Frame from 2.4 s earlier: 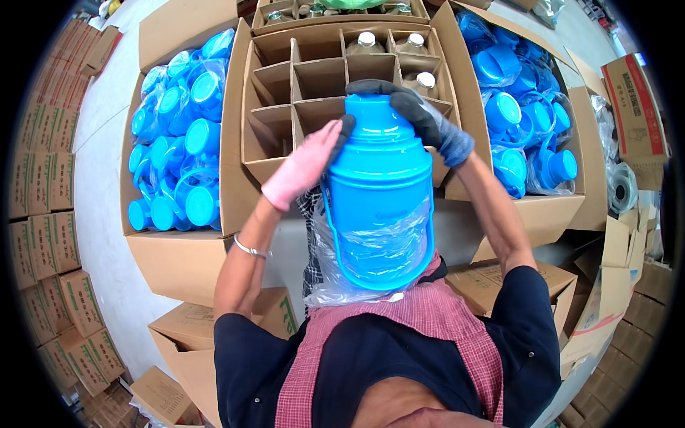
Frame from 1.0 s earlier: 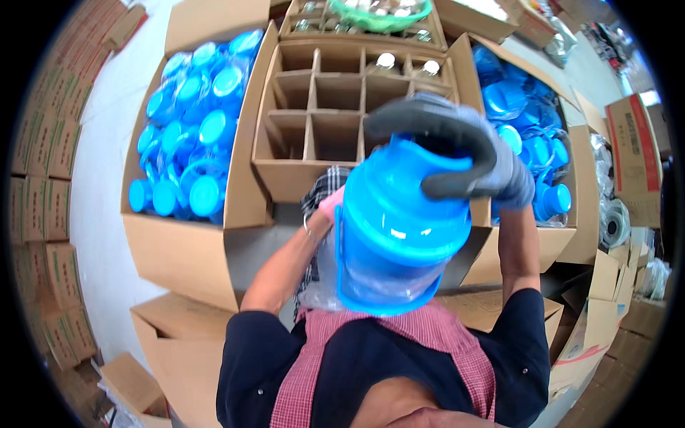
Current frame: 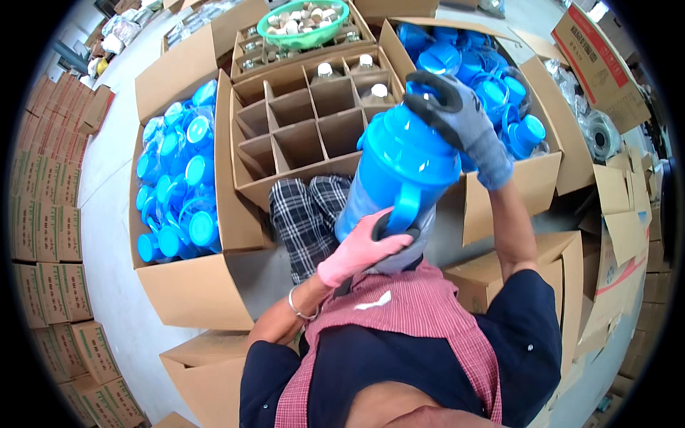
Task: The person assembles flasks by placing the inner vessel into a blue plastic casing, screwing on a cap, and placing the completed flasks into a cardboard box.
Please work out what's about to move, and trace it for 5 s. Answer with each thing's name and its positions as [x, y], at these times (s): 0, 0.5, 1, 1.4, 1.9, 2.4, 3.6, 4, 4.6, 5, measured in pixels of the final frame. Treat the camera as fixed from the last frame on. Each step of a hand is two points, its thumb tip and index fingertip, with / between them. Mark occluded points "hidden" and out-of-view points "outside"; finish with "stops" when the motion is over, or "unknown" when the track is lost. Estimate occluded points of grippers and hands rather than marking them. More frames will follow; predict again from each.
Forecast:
blue flask with plastic wrap: [398, 177] [373, 194] [361, 185] [358, 191] [357, 196] [342, 222] [369, 185] [374, 179] [370, 181] [414, 175]
left hand: [390, 230]/[387, 214] [344, 203]/[355, 211] [385, 220]/[369, 197] [351, 221]/[337, 206] [326, 268]/[336, 230] [364, 201]/[372, 191] [294, 153]/[297, 144] [289, 145]/[294, 134] [291, 148]/[296, 139] [334, 173]/[326, 157]
right hand: [419, 119]/[408, 93] [401, 128]/[373, 101] [353, 121]/[344, 97] [343, 123]/[341, 96] [348, 127]/[324, 102] [336, 126]/[327, 90] [457, 197]/[446, 156] [453, 198]/[446, 168] [441, 166]/[421, 143] [494, 186]/[484, 143]

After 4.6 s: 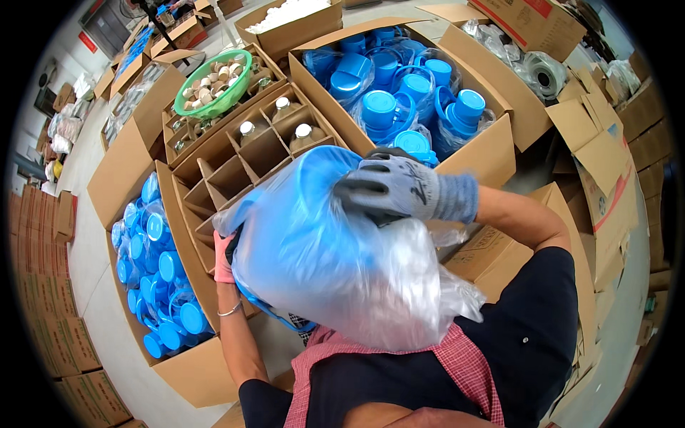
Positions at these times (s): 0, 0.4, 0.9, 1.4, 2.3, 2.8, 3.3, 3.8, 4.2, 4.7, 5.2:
blue flask with plastic wrap: [316, 235] [353, 218] [400, 114] [430, 97] [442, 129] [437, 141] stops
blue cup cap: [469, 106] [469, 106] [469, 106] [469, 106] [469, 106] [469, 106] [484, 111] [470, 88] [466, 110] [451, 112] [450, 124]
left hand: [236, 227]/[239, 215] [280, 239]/[267, 228] [365, 136]/[372, 134] [397, 109]/[402, 123] [411, 92]/[415, 99] [350, 176]/[350, 168] [343, 187]/[340, 176] stops
right hand: [371, 205]/[340, 194] [435, 203]/[411, 161] [414, 182]/[430, 122] [428, 94]/[460, 49] [441, 120]/[470, 104] [488, 112]/[499, 115] [489, 123]/[495, 119] [462, 99]/[482, 86] [475, 101]/[480, 97] [463, 112]/[463, 102] [461, 124]/[456, 113]

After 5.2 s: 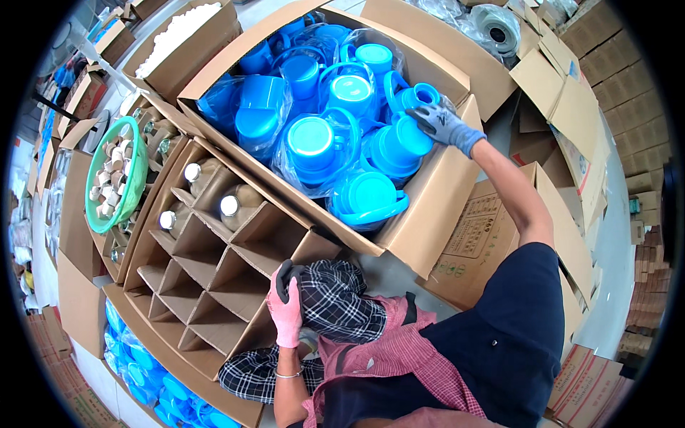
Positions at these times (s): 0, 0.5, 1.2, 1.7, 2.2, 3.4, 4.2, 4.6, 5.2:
blue flask casing with handles: hidden [402, 114] [499, 417] [320, 355] [292, 389] [270, 366] stops
blue flask shoulder top: [417, 101] [411, 100] hidden [252, 376] [221, 369] [228, 324] [169, 314] [152, 320] [106, 302]
silver glass inner vessel: [239, 205] [239, 205] [239, 205] [239, 205] [239, 205] [239, 205] [203, 227] [142, 281] [183, 288]
left hand: [293, 278]/[286, 263] [298, 279]/[291, 264] [205, 282]/[200, 215] [305, 376]/[294, 358] [195, 351]/[198, 335] [186, 373]/[171, 332] [197, 326]/[173, 328] [163, 333]/[149, 335] [135, 305]/[87, 285]
right hand: [417, 124]/[408, 111] [425, 94]/[437, 82] unknown

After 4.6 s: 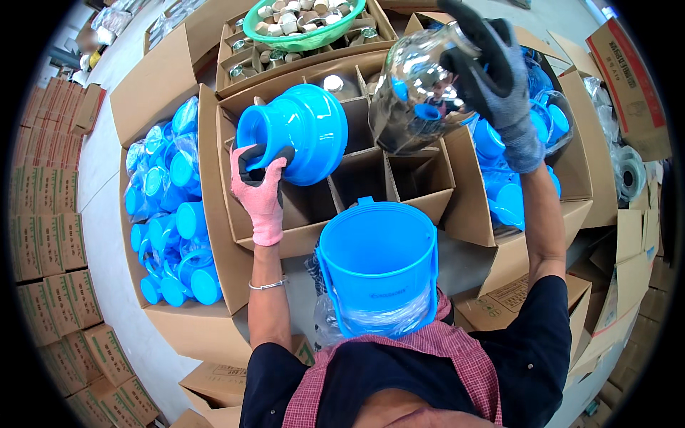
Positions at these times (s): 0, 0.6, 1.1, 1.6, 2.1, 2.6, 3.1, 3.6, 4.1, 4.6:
blue flask casing with handles: [378, 272] [378, 272] [378, 272] [378, 272] [378, 272] [378, 272] [378, 272] [378, 272] [379, 305] [375, 314]
blue flask shoulder top: [296, 135] [389, 59] [384, 72] [395, 78] [389, 95] [217, 26] [329, 74] [363, 193] [372, 222] [365, 234]
silver glass inner vessel: [420, 91] [419, 135] [370, 67] [388, 74] [384, 88] [338, 92] [352, 183] hidden hidden hidden
left hand: [283, 157]/[258, 148] [379, 98]/[316, 31] [403, 109]/[337, 36] [412, 124]/[341, 34] [403, 159]/[332, 29] [166, 52]/[180, 19] [279, 51]/[300, 40] [328, 166]/[342, 142] [354, 209]/[343, 175] [329, 203]/[345, 196]
right hand: [452, 63]/[452, 14] [449, 75]/[447, 50] [410, 84]/[404, 74] [406, 100]/[404, 85] [412, 121]/[412, 98] [437, 112]/[410, 80] [407, 207]/[408, 170] [428, 231]/[428, 210] [380, 198]/[356, 162] [365, 212]/[351, 169]

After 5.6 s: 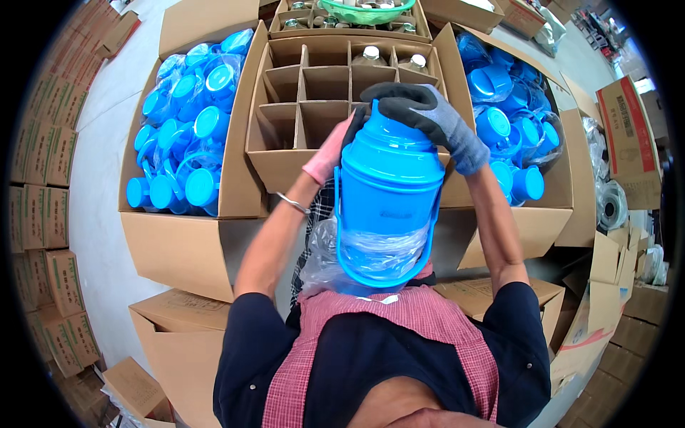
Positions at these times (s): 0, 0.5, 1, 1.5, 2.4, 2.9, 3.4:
blue flask casing with handles: [385, 225] [415, 238] [417, 252] [414, 249] [413, 286] [415, 291] [393, 264]
blue flask shoulder top: [393, 144] [450, 166] [462, 174] [459, 170] [462, 207] [459, 223] [403, 141]
silver glass inner vessel: hidden hidden hidden hidden [488, 176] [478, 190] hidden
left hand: [363, 121]/[379, 126] [416, 236]/[412, 222] [394, 218]/[400, 230] [396, 226]/[401, 224] [317, 292]/[322, 231] [365, 279]/[397, 270] [399, 236]/[428, 224]
right hand: [391, 110]/[372, 100] [463, 141]/[459, 106] [472, 149]/[456, 110] [456, 155]/[450, 122] [478, 235]/[472, 135] [459, 236]/[463, 138] [431, 151]/[428, 104]

